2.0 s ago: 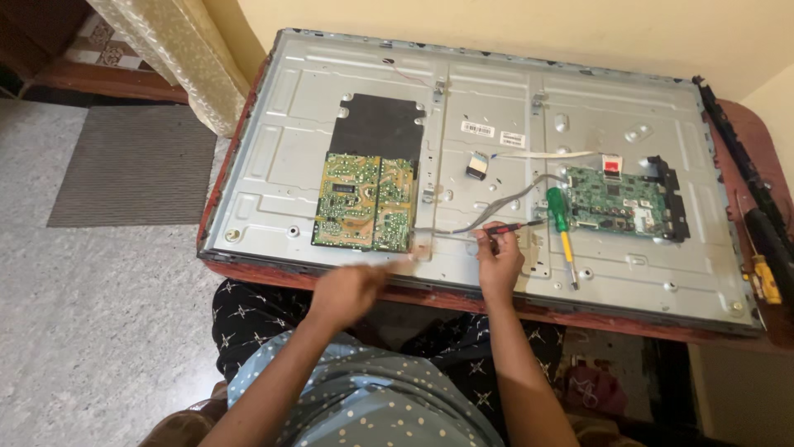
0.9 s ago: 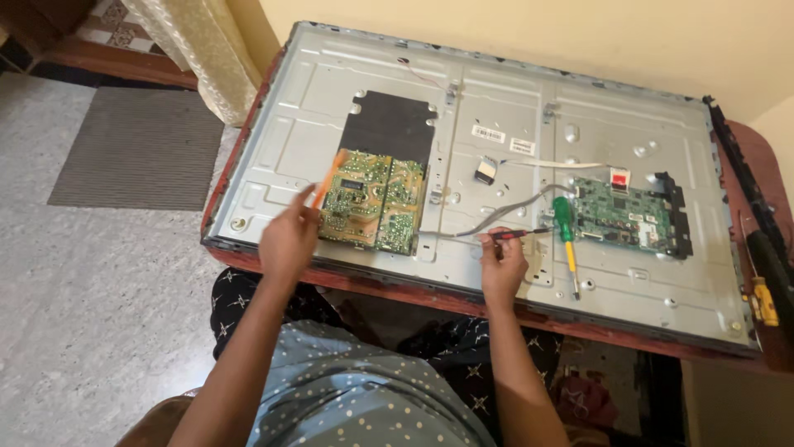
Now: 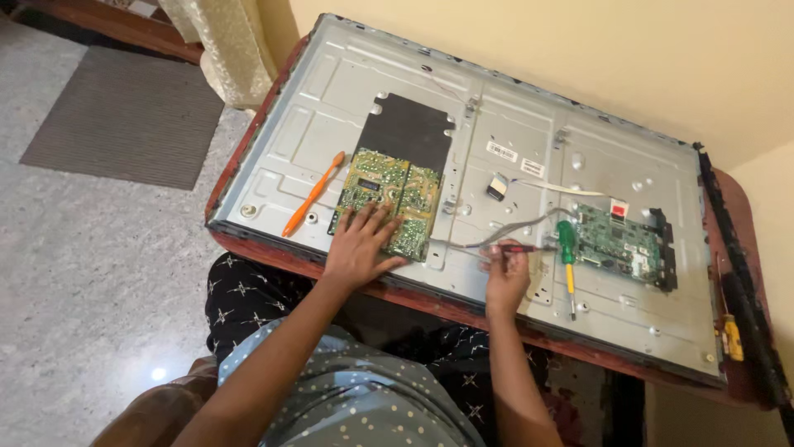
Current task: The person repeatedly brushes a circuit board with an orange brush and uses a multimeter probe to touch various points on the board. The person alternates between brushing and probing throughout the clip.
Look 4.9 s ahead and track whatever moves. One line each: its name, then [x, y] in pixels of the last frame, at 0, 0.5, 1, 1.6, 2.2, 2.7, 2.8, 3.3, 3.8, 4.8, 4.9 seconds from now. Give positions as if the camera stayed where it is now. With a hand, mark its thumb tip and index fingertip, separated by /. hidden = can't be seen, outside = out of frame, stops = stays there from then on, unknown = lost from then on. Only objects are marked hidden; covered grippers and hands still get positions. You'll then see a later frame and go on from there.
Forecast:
red and black probe tool: [519, 248] [457, 202] [443, 190] [440, 191] [447, 193] [449, 199] [443, 194] [438, 204] [434, 197] [442, 201] [431, 192]
right hand: [495, 246]/[500, 241] [441, 218]/[443, 211] [437, 214]/[440, 208] [436, 217]/[435, 208] [437, 215]/[437, 206] [437, 214]/[439, 207] [434, 213]/[435, 209] [431, 214]/[436, 213] [433, 212]/[435, 209] [431, 208]/[435, 205] [430, 205]/[432, 200]

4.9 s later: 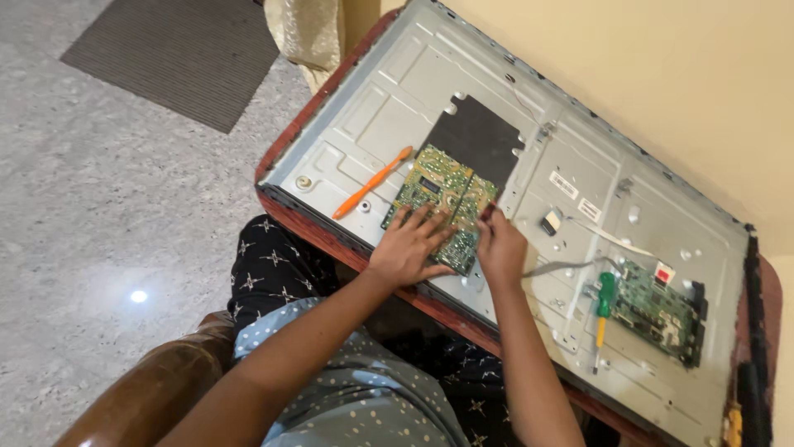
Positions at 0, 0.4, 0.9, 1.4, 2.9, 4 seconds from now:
red and black probe tool: [488, 211] [486, 210] [499, 225] [487, 214] [493, 228] [487, 218]

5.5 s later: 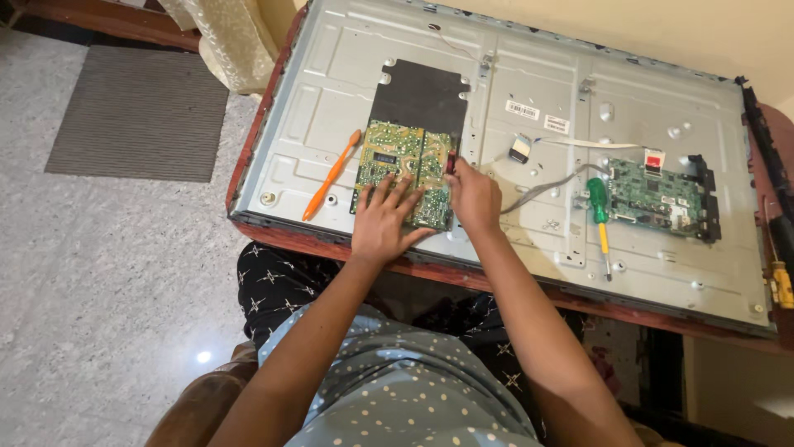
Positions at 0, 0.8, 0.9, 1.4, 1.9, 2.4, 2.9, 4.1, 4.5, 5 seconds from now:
orange toothbrush: [333, 175] [333, 175] [333, 175] [333, 175] [333, 173] [374, 190] [422, 226] [410, 213] [408, 205] [412, 225]
red and black probe tool: [452, 161] [441, 165] [445, 163] [449, 168] [551, 217] [545, 212] [540, 213] stops
left hand: [435, 233]/[422, 187] [433, 232]/[420, 185] [433, 233]/[419, 186] [434, 232]/[422, 184] [320, 196]/[304, 167] [356, 225]/[358, 199] [401, 244]/[412, 225] [394, 225]/[404, 210] [390, 226]/[400, 205] [397, 234]/[405, 220]
right hand: [449, 176]/[457, 175] [444, 183]/[446, 177] [446, 185]/[448, 177] [446, 184]/[453, 183] [521, 216]/[528, 214] [514, 214]/[520, 210] [511, 215]/[518, 212] stops

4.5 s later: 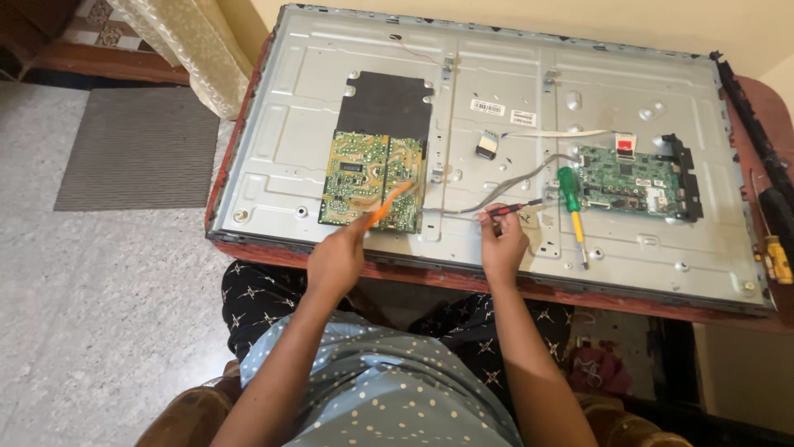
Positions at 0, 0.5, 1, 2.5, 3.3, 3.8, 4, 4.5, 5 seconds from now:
orange toothbrush: [378, 212] [385, 231] [367, 229] [305, 204] stops
red and black probe tool: [511, 209] [511, 208] [510, 208] [518, 215] [434, 185] [413, 189] [412, 189] [417, 198] [413, 192]
left hand: [359, 234]/[369, 213] [367, 241]/[376, 227] [354, 243]/[361, 234] [358, 230]/[321, 197] [395, 237]/[381, 195] stops
right hand: [481, 214]/[488, 210] [482, 214]/[487, 209] [480, 215]/[487, 209] [487, 215]/[492, 211] [423, 204]/[428, 185] [413, 208]/[411, 190] [412, 206]/[412, 184] [414, 207]/[416, 190] [413, 208]/[414, 192]

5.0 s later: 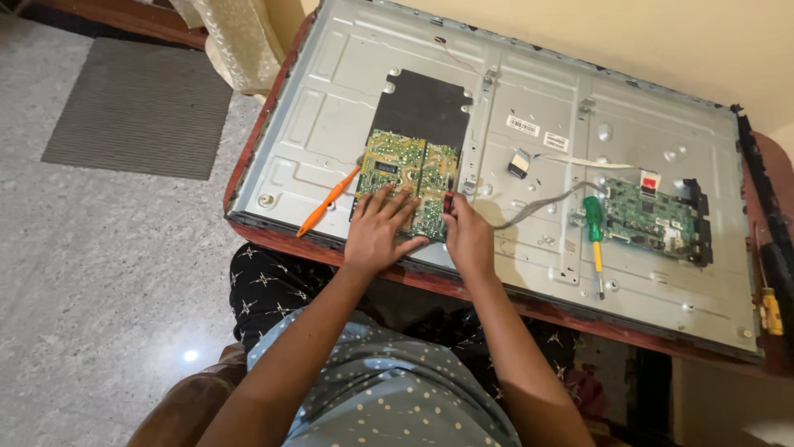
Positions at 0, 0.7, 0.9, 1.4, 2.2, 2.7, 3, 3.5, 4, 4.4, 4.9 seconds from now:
red and black probe tool: [448, 201] [448, 210] [447, 202] [445, 215] [444, 202] [448, 217] [450, 217] [438, 205] [449, 218] [443, 213] [437, 209]

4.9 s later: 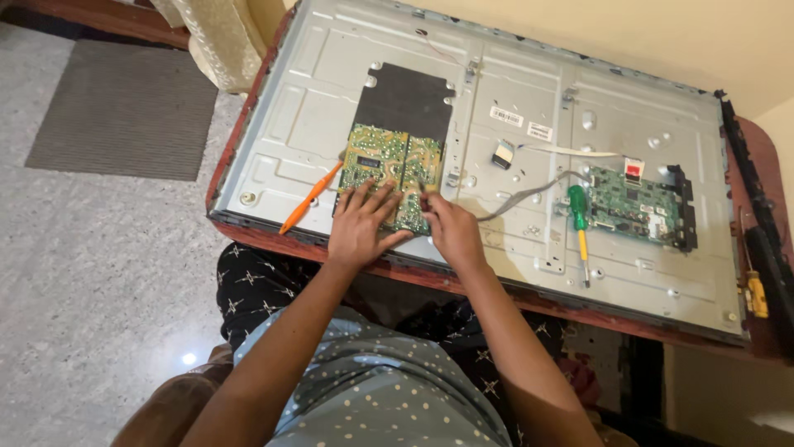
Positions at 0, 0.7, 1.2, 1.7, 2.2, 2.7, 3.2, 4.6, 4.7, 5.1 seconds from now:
red and black probe tool: [423, 201] [428, 203] [432, 216] [427, 202] [425, 205] [429, 189] [452, 210] [457, 211] [450, 207] [438, 208]
right hand: [428, 218]/[429, 202] [427, 218]/[431, 203] [427, 222]/[432, 213] [426, 220]/[430, 202] [426, 215]/[430, 198] [426, 208]/[433, 182] [436, 225]/[445, 218] [436, 223]/[444, 218] [436, 222]/[445, 216] [432, 222]/[440, 204]

